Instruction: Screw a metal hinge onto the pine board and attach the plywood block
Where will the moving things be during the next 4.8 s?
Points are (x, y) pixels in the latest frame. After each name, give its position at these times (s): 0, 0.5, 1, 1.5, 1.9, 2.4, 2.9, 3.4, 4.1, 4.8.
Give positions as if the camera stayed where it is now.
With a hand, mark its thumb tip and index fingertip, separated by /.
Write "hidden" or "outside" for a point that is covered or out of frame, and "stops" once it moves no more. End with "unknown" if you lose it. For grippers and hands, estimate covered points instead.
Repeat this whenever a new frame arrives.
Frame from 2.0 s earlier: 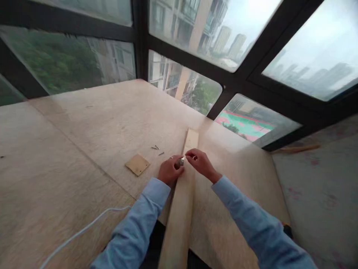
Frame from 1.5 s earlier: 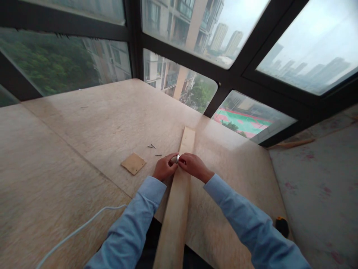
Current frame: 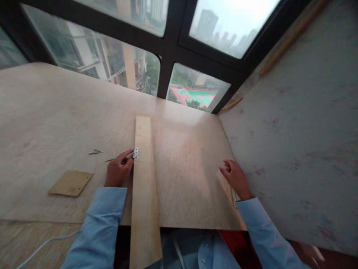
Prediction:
black and yellow screwdriver: hidden (239, 176) (211, 158) (122, 137) (116, 139) (118, 140) (110, 142) (106, 143) (110, 146) (95, 147)
left hand: (131, 159)/(132, 150) (130, 159)/(132, 152) (128, 160)/(133, 155) (127, 160)/(134, 154) (128, 161)/(135, 153) (128, 161)/(135, 153) (129, 161)/(135, 153) (138, 159)/(139, 151) (137, 156)/(139, 153) (137, 156)/(138, 153)
right hand: (220, 167)/(222, 163) (230, 176)/(231, 177) (208, 158)/(206, 154) (145, 144)/(152, 136) (141, 145)/(148, 137) (141, 147)/(147, 139) (137, 147)/(143, 137) (129, 147)/(137, 124) (128, 146)/(143, 123) (126, 148)/(138, 118)

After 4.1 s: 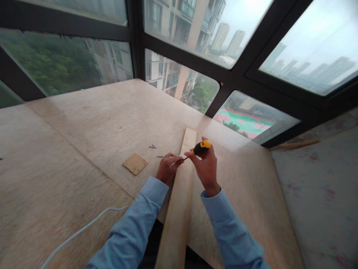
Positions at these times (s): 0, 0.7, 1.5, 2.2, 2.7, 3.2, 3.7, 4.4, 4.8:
left hand: (182, 161)/(185, 159) (183, 161)/(184, 159) (184, 162)/(184, 160) (184, 161)/(183, 159) (183, 161)/(183, 159) (183, 161)/(182, 159) (181, 164)/(182, 159) (177, 165)/(183, 160) (176, 165)/(183, 159)
right hand: (187, 151)/(201, 136) (187, 153)/(201, 132) (187, 151)/(196, 134) (184, 154)/(191, 140) (185, 152)/(189, 144) (185, 153)/(188, 142) (185, 153)/(188, 144) (187, 149)/(193, 141) (187, 152)/(201, 135)

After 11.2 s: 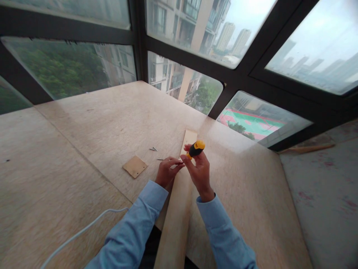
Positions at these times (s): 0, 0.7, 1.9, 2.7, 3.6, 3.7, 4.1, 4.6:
black and yellow screwdriver: (192, 152) (188, 148) (191, 149) (192, 151) (214, 148) (217, 148) (223, 147) (231, 148)
right hand: (183, 156)/(186, 148) (183, 156)/(185, 148) (186, 156)/(186, 148) (184, 155)/(186, 150) (208, 149)/(212, 140) (211, 149)/(214, 140) (217, 149)/(218, 141) (225, 147)/(226, 139)

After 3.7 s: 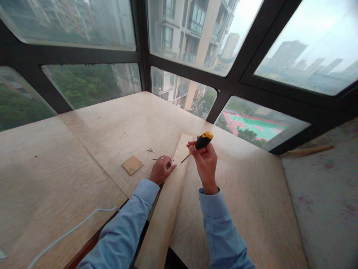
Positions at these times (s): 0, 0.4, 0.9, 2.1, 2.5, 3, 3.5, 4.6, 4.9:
black and yellow screwdriver: (197, 146) (202, 145) (209, 146) (200, 147) (182, 156) (180, 158) (182, 159) (174, 159) (172, 161)
small metal hinge: (171, 164) (170, 164) (170, 164) (168, 161) (173, 165) (172, 167) (173, 168) (166, 169) (164, 171)
left hand: (175, 165)/(171, 166) (172, 165)/(174, 166) (175, 166)/(173, 166) (170, 156)/(167, 160) (171, 157)/(169, 163) (170, 157)/(172, 162) (166, 158)/(167, 164) (168, 165)/(166, 173) (165, 167)/(166, 174)
right hand: (191, 147)/(196, 139) (196, 146)/(199, 140) (202, 145)/(206, 138) (195, 146)/(198, 145) (178, 165)/(180, 162) (174, 166)/(176, 163) (175, 169)/(177, 166) (167, 169)/(169, 166) (165, 170)/(167, 168)

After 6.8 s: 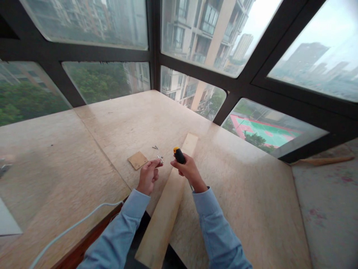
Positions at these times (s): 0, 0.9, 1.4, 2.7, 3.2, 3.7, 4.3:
black and yellow screwdriver: (180, 156) (151, 160) (151, 151) (152, 154) stops
small metal hinge: (160, 160) (149, 152) stops
long pine board: (171, 194) (171, 194) (171, 194) (171, 194) (175, 186) (166, 172) (157, 160)
left hand: (162, 160)/(160, 163) (148, 154)/(148, 158) (146, 152)/(148, 148) (161, 189)/(165, 183) (166, 236)/(172, 208) (136, 217)/(152, 196) (127, 197)/(139, 182)
right hand: (171, 162)/(175, 160) (161, 162)/(163, 156) (159, 154)/(163, 148) (160, 150)/(165, 143) (170, 153)/(179, 146) (174, 168)/(181, 159) (166, 159)/(174, 151)

